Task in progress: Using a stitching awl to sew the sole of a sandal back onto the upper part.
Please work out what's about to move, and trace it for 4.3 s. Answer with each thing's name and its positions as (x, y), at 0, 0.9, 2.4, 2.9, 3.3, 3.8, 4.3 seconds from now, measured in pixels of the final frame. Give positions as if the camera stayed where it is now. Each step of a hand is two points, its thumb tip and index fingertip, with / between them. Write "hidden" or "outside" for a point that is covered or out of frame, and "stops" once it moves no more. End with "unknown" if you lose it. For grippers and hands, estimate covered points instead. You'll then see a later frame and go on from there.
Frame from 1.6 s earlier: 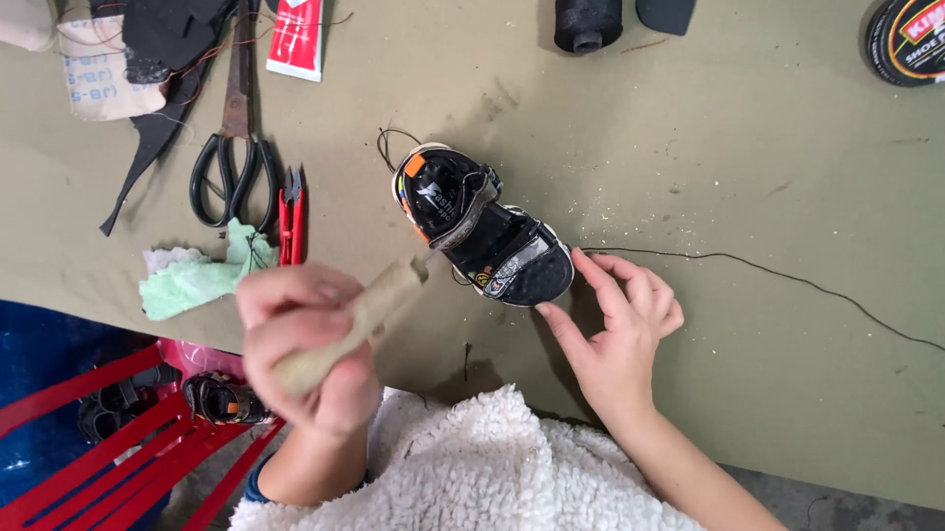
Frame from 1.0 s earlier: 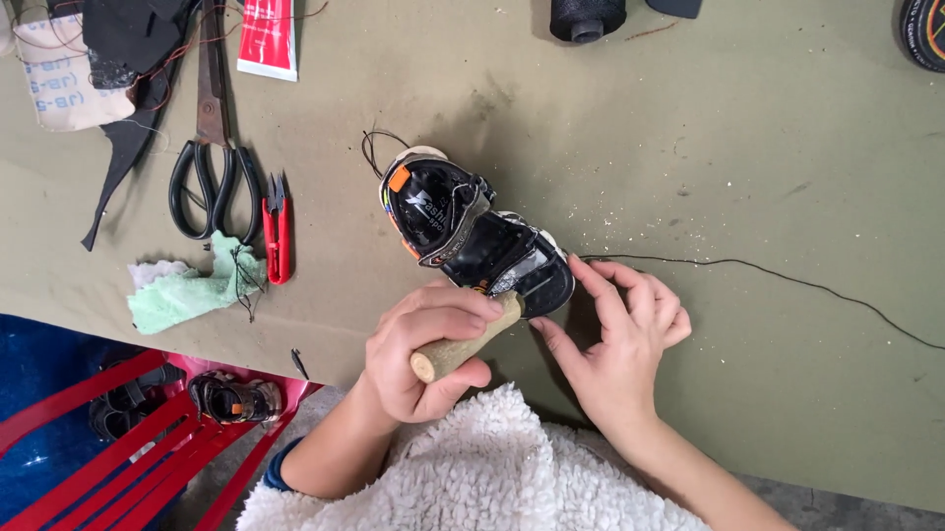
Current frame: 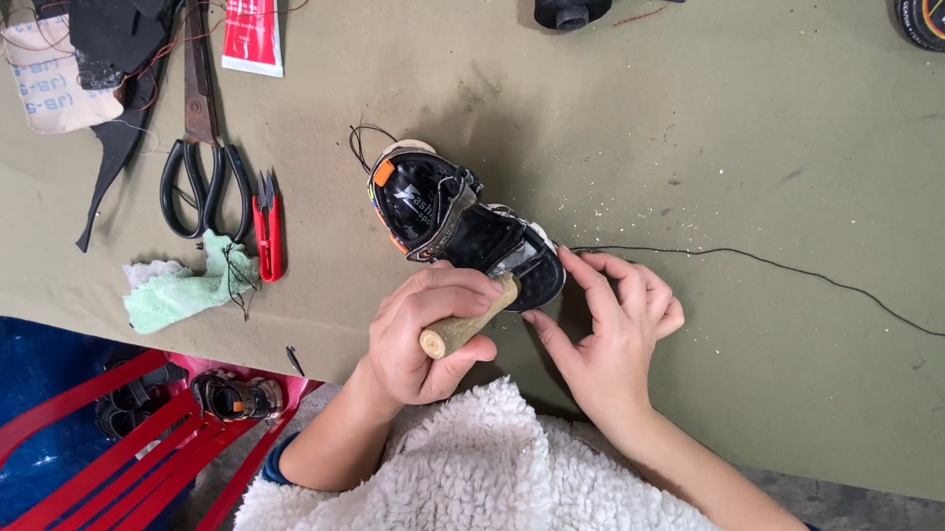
wooden-handled stitching awl: (477, 311) (525, 330) (551, 326) (540, 318) (550, 320) (549, 323) (550, 309)
left hand: (484, 352)/(475, 308) (557, 339)/(547, 295) (576, 331)/(566, 294) (573, 331)/(555, 287) (567, 340)/(563, 295) (584, 339)/(560, 297) (575, 326)/(559, 284)
right hand: (526, 310)/(561, 254) (536, 309)/(561, 255) (562, 298)/(566, 252) stops

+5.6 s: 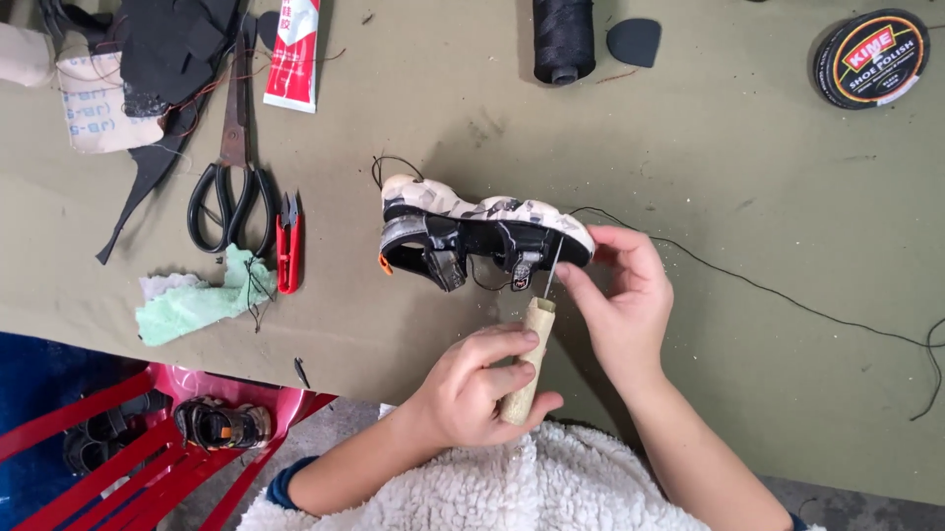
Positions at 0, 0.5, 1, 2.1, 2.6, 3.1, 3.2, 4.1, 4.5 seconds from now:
black sandal with camouflage sole: (484, 233) (484, 229) (493, 220) (506, 255) (508, 258) (507, 260) (509, 260) (503, 235) (500, 233)
wooden-handled stitching awl: (534, 336) (508, 319) (517, 306) (557, 354) (556, 359) (561, 362) (560, 362) (535, 333) (539, 330)
left hand: (555, 406)/(522, 376) (509, 345)/(485, 329) (494, 327)/(501, 322) (537, 381)/(576, 394) (539, 377)/(574, 396) (549, 381)/(579, 392) (557, 383)/(576, 381) (539, 362)/(517, 344) (543, 362)/(524, 342)
right hand: (559, 265)/(588, 235) (561, 242)/(579, 218) (572, 254)/(594, 230) (593, 254)/(602, 241) (592, 257)/(602, 244) (588, 257)/(595, 250) stops

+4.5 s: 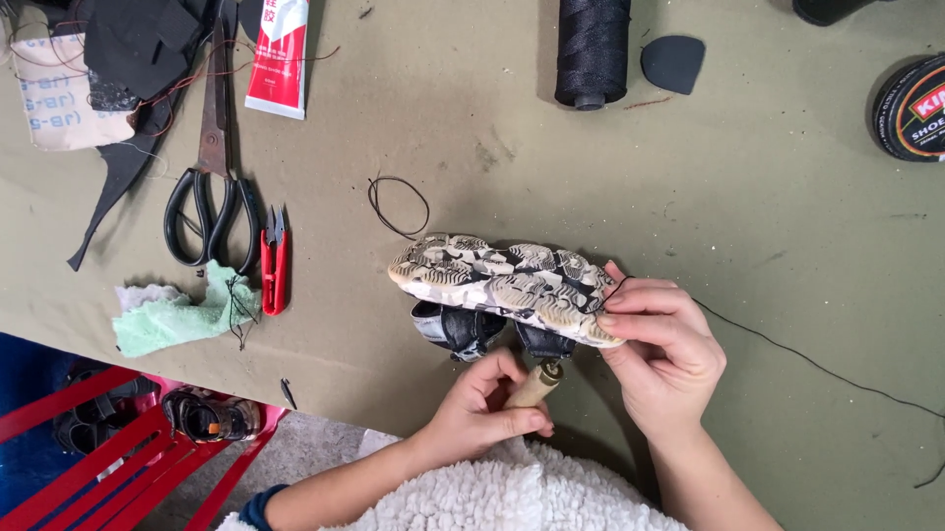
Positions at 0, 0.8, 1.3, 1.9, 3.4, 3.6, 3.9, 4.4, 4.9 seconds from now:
left hand: (540, 420)/(521, 395) (542, 418)/(523, 390) (542, 418)/(527, 392) (536, 419)/(523, 396) (522, 404)/(529, 412) (529, 416)/(523, 400) (519, 403)/(527, 408) (522, 411)/(516, 404) (530, 415)/(523, 403)
right hand: (596, 332)/(603, 326) (593, 336)/(598, 332) (593, 340)/(600, 334) (587, 347)/(595, 344) (596, 354)/(600, 359) stops

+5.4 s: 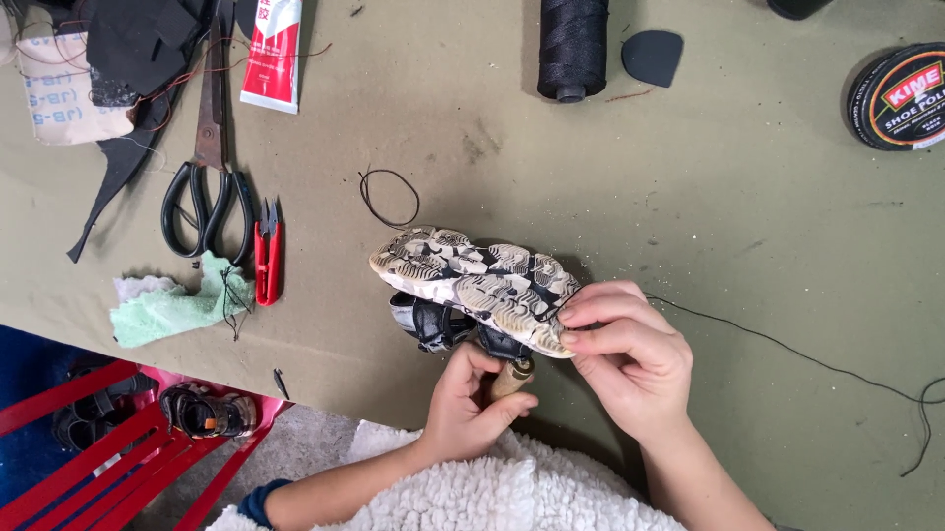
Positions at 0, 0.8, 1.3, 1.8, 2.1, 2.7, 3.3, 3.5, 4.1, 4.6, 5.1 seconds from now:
long black sewing thread: (712, 319) (712, 319) (712, 319) (712, 319) (712, 319) (712, 319) (723, 305) (632, 270) (637, 231) (595, 289) (579, 298)
left hand: (529, 403)/(494, 377) (529, 405)/(504, 375) (517, 350)/(530, 337) (499, 354)/(517, 345) (499, 353)/(516, 347) (522, 389)/(501, 349) (511, 397)/(495, 358) stops
right hand: (567, 339)/(568, 347) (566, 328)/(574, 333) (551, 324)/(565, 325) (538, 330)/(559, 323) (540, 326)/(562, 326) (550, 336)/(569, 313) (596, 309)/(589, 314) (648, 278)/(649, 286) (690, 200)/(692, 227) (593, 305)/(598, 297) (565, 327)/(569, 321)

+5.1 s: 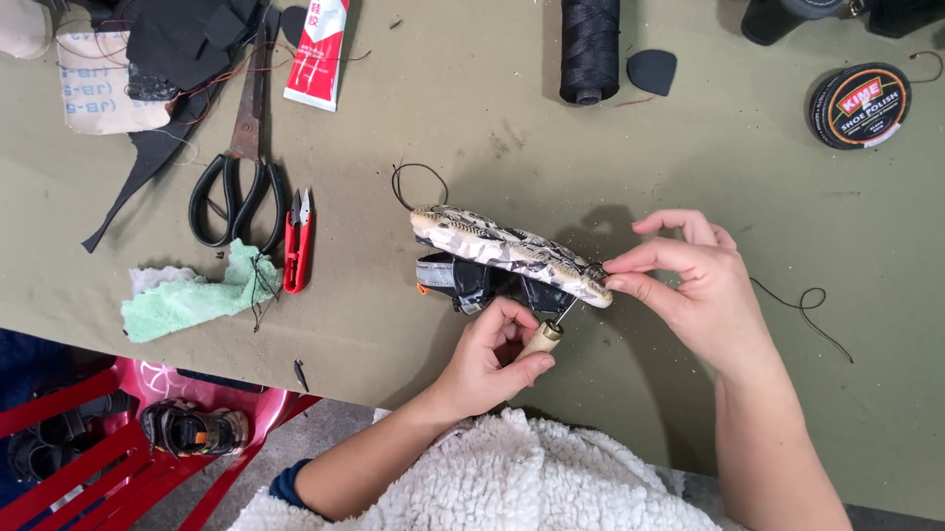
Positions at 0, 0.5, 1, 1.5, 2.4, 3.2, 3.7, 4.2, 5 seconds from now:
black sandal with camouflage sole: (503, 260) (504, 260) (507, 261) (516, 261) (524, 255) (535, 249) stops
long black sewing thread: (602, 271) (598, 269) (707, 277) (726, 277) stops
left hand: (548, 359)/(531, 329) (549, 359)/(531, 329) (551, 353)/(534, 330) (552, 356)/(535, 330) (549, 353)/(528, 357) (548, 352)/(532, 355) (541, 357)/(527, 342) (534, 346)/(535, 337) (543, 362)/(535, 348)
right hand: (607, 279)/(610, 274) (609, 277)/(603, 278) (634, 291)/(606, 284) (595, 296)/(613, 278) (612, 289)/(618, 285) (623, 287)/(629, 286) (625, 286)/(634, 283) (622, 285)/(631, 282) (619, 279)/(628, 283)

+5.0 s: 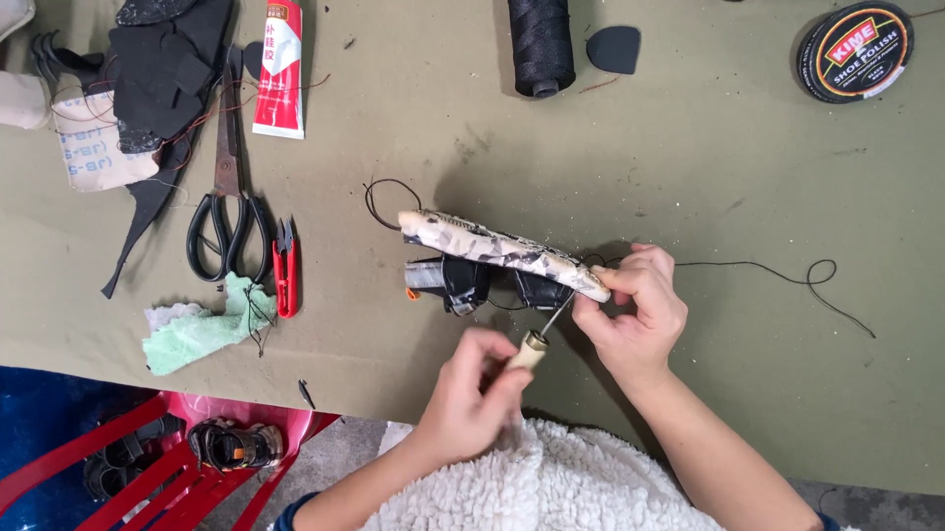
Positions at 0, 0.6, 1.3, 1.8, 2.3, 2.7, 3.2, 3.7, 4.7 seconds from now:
black sandal with camouflage sole: (499, 261) (501, 256) (500, 255) (500, 251) (501, 244) (502, 242) (508, 228) (507, 216) (529, 200)
left hand: (520, 373)/(512, 359) (507, 360)/(515, 346) (521, 367)/(512, 340) (520, 373)/(505, 342) (520, 373)/(514, 336) (525, 375)/(508, 342) (514, 363)/(524, 337) (527, 372)/(509, 339) (527, 374)/(511, 340)
right hand: (591, 281)/(598, 285) (589, 280)/(598, 281) (593, 282)/(610, 249) (597, 284)/(607, 242) (597, 281)/(608, 239) (595, 280)/(611, 237) (596, 278)/(612, 238) (594, 270)/(575, 254) (609, 265)/(602, 236)

